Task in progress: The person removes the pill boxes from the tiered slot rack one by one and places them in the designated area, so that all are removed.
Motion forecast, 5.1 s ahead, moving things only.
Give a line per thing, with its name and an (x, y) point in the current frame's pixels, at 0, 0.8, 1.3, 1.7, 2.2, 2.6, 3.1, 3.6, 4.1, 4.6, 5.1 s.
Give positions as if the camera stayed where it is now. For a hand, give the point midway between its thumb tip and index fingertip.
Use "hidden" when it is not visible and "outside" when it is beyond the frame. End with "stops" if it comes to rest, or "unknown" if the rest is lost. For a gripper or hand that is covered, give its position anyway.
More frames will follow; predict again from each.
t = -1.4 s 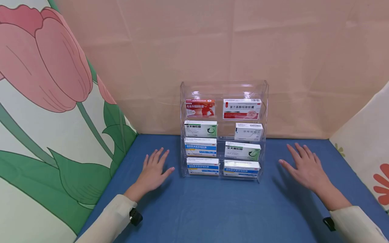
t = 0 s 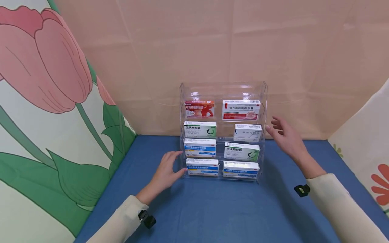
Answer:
blue and white pill box: (202, 167) (202, 167) (203, 169) (205, 168) (202, 165) (201, 163) (197, 160) (191, 168) (177, 174) (164, 177) (160, 173)
left hand: (183, 161) (194, 163) (196, 164) (199, 165) (196, 162) (194, 159) (189, 157) (183, 162) (169, 166) (158, 168) (154, 164)
right hand: (267, 121) (260, 110) (260, 112) (259, 113) (259, 112) (260, 112) (259, 111) (259, 111) stops

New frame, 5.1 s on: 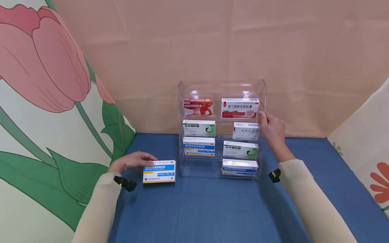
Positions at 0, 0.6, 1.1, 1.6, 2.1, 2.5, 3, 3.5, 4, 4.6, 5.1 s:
left hand: (154, 163) (155, 156) (154, 153) (153, 151) (170, 154) (194, 159) (214, 162) (221, 163) (224, 163) (226, 164) (223, 161)

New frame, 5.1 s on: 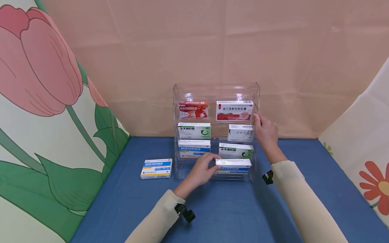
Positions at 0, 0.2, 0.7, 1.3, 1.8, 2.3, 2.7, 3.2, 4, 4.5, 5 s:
blue and white pill box: (233, 166) (231, 165) (219, 166) (194, 181) (171, 187) (154, 190) (138, 188) (126, 185) (122, 174) stops
left hand: (219, 163) (216, 161) (204, 161) (179, 174) (156, 179) (140, 180) (125, 178) (113, 176) (108, 165) (115, 164) (134, 157)

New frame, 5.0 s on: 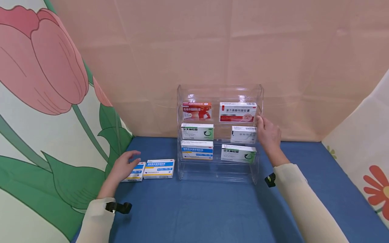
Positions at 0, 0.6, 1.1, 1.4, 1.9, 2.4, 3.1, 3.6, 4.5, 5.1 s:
left hand: (137, 156) (151, 154) (157, 154) (159, 154) (165, 155) (183, 156) (209, 157) (220, 156) (225, 149) (228, 148)

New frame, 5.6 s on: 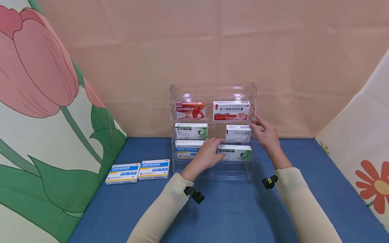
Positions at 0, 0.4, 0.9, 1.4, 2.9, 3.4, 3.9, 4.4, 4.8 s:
green and white pill box: (235, 153) (235, 153) (235, 152) (235, 148) (191, 179) (173, 188) (158, 191) (151, 194) (149, 194)
left hand: (223, 148) (223, 150) (224, 150) (222, 148) (179, 173) (161, 180) (147, 184) (140, 186) (139, 186)

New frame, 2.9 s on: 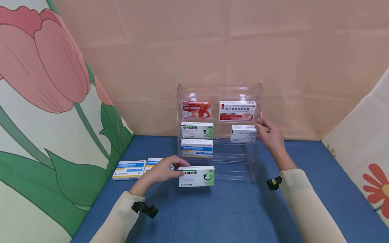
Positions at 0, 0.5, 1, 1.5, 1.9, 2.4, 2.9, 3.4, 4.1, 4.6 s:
green and white pill box: (196, 176) (179, 185) (164, 188) (157, 190) stops
left hand: (184, 171) (167, 177) (153, 180) (146, 182) (145, 182) (143, 179) (149, 171) (162, 165) (177, 158) (186, 153)

